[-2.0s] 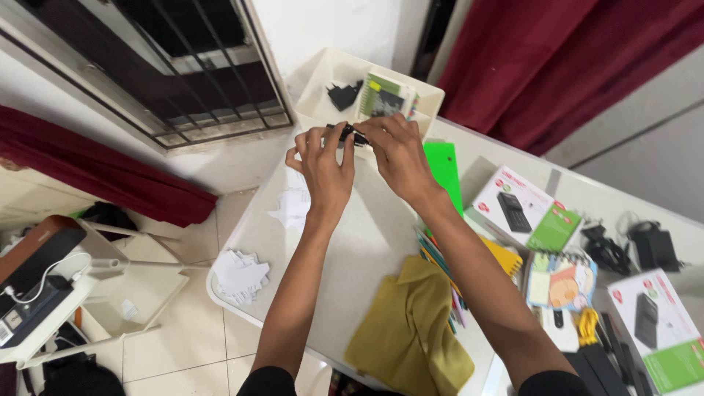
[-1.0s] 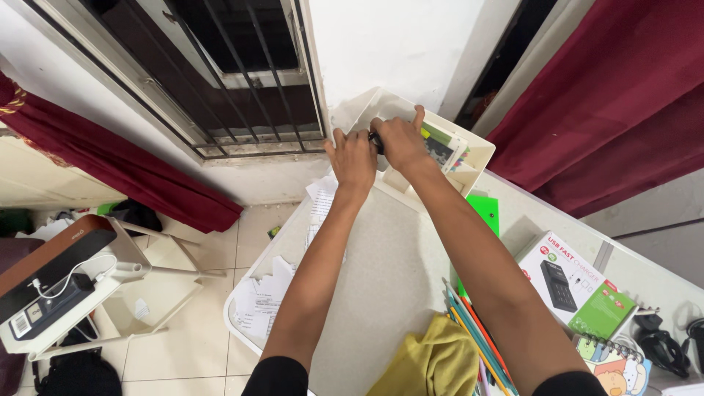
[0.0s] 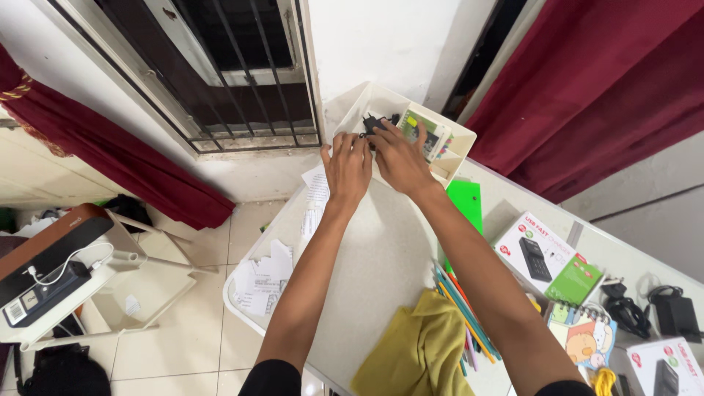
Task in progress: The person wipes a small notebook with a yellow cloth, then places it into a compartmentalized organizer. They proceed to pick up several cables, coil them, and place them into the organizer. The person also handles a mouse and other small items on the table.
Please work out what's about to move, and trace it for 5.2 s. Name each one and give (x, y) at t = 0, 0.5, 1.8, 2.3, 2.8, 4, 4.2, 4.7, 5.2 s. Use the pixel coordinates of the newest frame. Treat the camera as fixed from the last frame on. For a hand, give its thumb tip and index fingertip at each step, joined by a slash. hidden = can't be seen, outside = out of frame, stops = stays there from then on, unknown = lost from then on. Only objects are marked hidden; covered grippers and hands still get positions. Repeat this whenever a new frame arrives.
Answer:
coiled yellow cable: (603, 382) (603, 382) (603, 382) (603, 382) (603, 382) (570, 390) (569, 390) (557, 387) (526, 359)
left hand: (366, 147)/(364, 142) (406, 216)/(402, 206) (509, 373)/(512, 355) outside/(557, 386) outside outside/(606, 393) outside/(594, 384) outside/(575, 378) (531, 365)/(541, 344)
right hand: (381, 154)/(370, 139) (414, 226)/(406, 207) outside/(536, 384) outside outside outside outside outside (552, 390)/(557, 376)

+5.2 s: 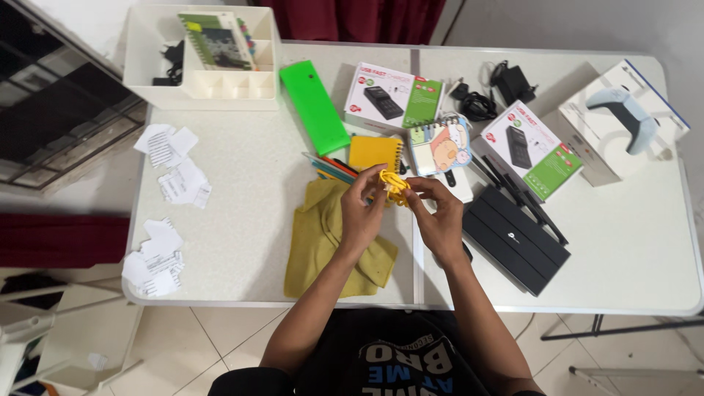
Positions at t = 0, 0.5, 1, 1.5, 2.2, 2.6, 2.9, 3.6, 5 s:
coiled yellow cable: (394, 186) (342, 179) (293, 165) (228, 136) (138, 51) (153, 59) (165, 67) (170, 72) (170, 72)
left hand: (386, 186)/(386, 165) (324, 196)/(331, 166) (291, 190)/(285, 175) (228, 158)/(217, 145) (142, 71)/(123, 56) (151, 70)/(146, 70) (148, 70)/(146, 67) (193, 97)/(186, 88) (376, 198)/(376, 182)
right hand: (406, 194)/(407, 182) (351, 191)/(346, 175) (302, 186)/(292, 175) (236, 154)/(225, 146) (151, 61)/(134, 55) (163, 67)/(160, 68) (160, 70)/(153, 66) (199, 100)/(190, 89) (383, 204)/(377, 191)

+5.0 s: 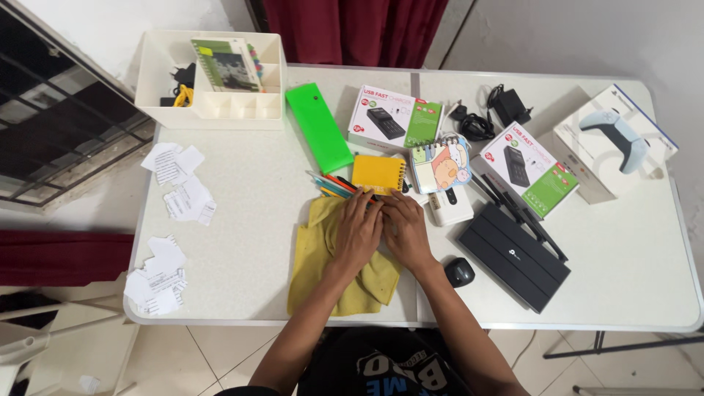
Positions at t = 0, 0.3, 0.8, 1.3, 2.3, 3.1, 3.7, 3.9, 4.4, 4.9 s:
white USB cable: (452, 110) (452, 110) (452, 110) (452, 110) (457, 120) (457, 163) (424, 181) (414, 180) (415, 188) (416, 191)
left hand: (380, 214)/(379, 199) (387, 213)/(386, 200) (440, 188)/(441, 170) (458, 188)/(455, 154) (447, 193)/(443, 160) (445, 174)/(435, 154) (411, 182)/(413, 164) (411, 186)/(405, 169) (408, 195)/(404, 177) (409, 190)/(406, 186)
right hand: (386, 221)/(381, 208) (392, 219)/(388, 206) (453, 186)/(450, 175) (478, 164)/(480, 151) (460, 155)/(463, 142) (467, 162)/(465, 151) (428, 187)/(431, 175) (424, 189)/(429, 171) (463, 161)/(461, 155) (437, 194)/(438, 180)

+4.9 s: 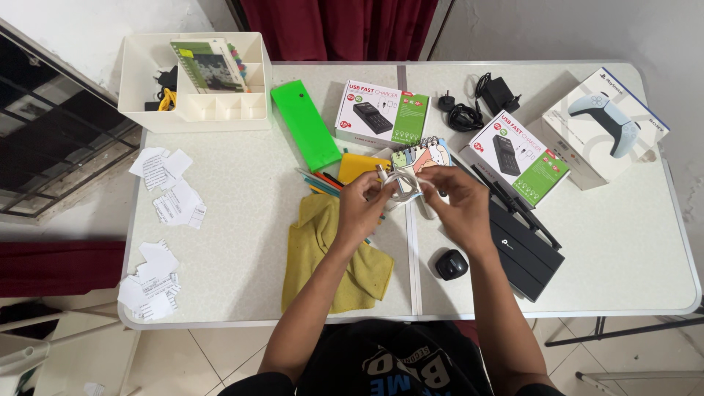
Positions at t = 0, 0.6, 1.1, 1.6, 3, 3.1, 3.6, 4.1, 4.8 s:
white USB cable: (403, 186) (400, 184) (409, 182) (403, 187) (416, 206) (415, 206) (406, 188) (403, 187) (373, 182)
left hand: (395, 185)/(393, 181) (400, 188)/(400, 180) (400, 190)/(400, 177) (402, 192)/(395, 181) (411, 212)/(412, 179) (413, 211)/(414, 187) (403, 198)/(396, 192) (398, 196)/(386, 179) (371, 180)/(358, 167)
right hand: (424, 188)/(424, 174) (411, 197)/(411, 183) (407, 195)/(425, 174) (401, 193)/(412, 179) (422, 184)/(424, 167) (422, 184)/(421, 168) (428, 177)/(412, 173) (412, 191)/(403, 181) (376, 208)/(386, 166)

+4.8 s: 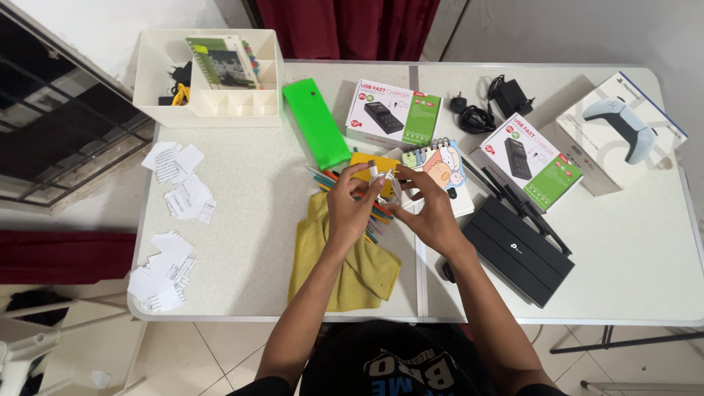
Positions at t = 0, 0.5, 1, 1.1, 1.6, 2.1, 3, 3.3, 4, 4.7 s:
white USB cable: (384, 183) (345, 176) (273, 156) (260, 152) (192, 116) (154, 78) (162, 90) stops
left hand: (381, 180)/(368, 167) (332, 174)/(323, 161) (258, 165)/(250, 151) (242, 163)/(233, 148) (168, 125)/(157, 114) (127, 93)/(122, 77) (156, 113)/(151, 96) (188, 124)/(186, 113) (345, 176)/(345, 167) (421, 194)/(419, 184)
right hand: (386, 209)/(397, 166) (339, 199)/(340, 156) (269, 176)/(255, 135) (252, 171)/(235, 130) (185, 136)/(156, 93) (147, 99)/(131, 57) (169, 98)/(157, 87) (200, 112)/(186, 97) (351, 173)/(345, 159) (429, 194)/(431, 176)

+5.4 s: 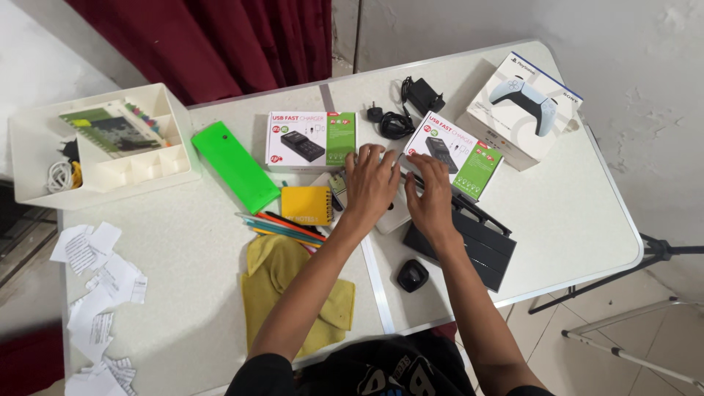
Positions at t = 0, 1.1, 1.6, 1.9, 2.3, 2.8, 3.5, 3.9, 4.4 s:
black power cord with plug: (392, 123) (399, 108) (390, 173) (383, 202) (382, 209) (370, 217) (356, 211) (332, 203) (249, 213)
left hand: (397, 165)/(393, 153) (397, 120)/(391, 107) (383, 185)/(390, 181) (375, 214)/(379, 205) (371, 224)/(372, 205) (364, 243)/(369, 224) (347, 248)/(362, 238) (322, 247)/(335, 232) (241, 256)/(243, 237)
right hand: (410, 177)/(409, 158) (423, 140)/(427, 120) (397, 185)/(406, 162) (382, 215)/(390, 194) (379, 228)/(389, 203) (387, 238)/(378, 211) (366, 255)/(360, 233) (341, 250)/(336, 228) (259, 250)/(247, 233)

